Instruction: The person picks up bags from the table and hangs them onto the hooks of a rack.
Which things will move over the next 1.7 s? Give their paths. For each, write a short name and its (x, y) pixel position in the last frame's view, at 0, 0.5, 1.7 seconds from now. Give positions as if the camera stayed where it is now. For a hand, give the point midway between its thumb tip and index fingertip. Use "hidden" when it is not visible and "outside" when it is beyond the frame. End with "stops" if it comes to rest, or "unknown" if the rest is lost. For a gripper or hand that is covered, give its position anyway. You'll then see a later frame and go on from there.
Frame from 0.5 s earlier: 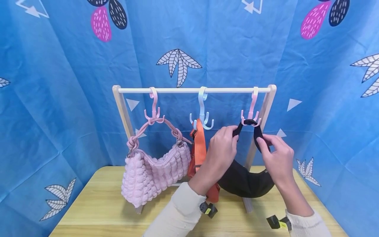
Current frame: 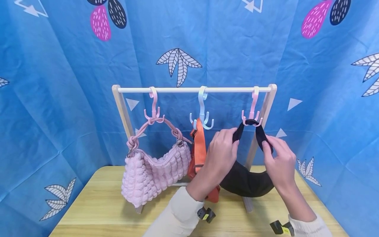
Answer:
left hand: (236, 135) (236, 141) (230, 151)
right hand: (263, 140) (266, 142) (262, 151)

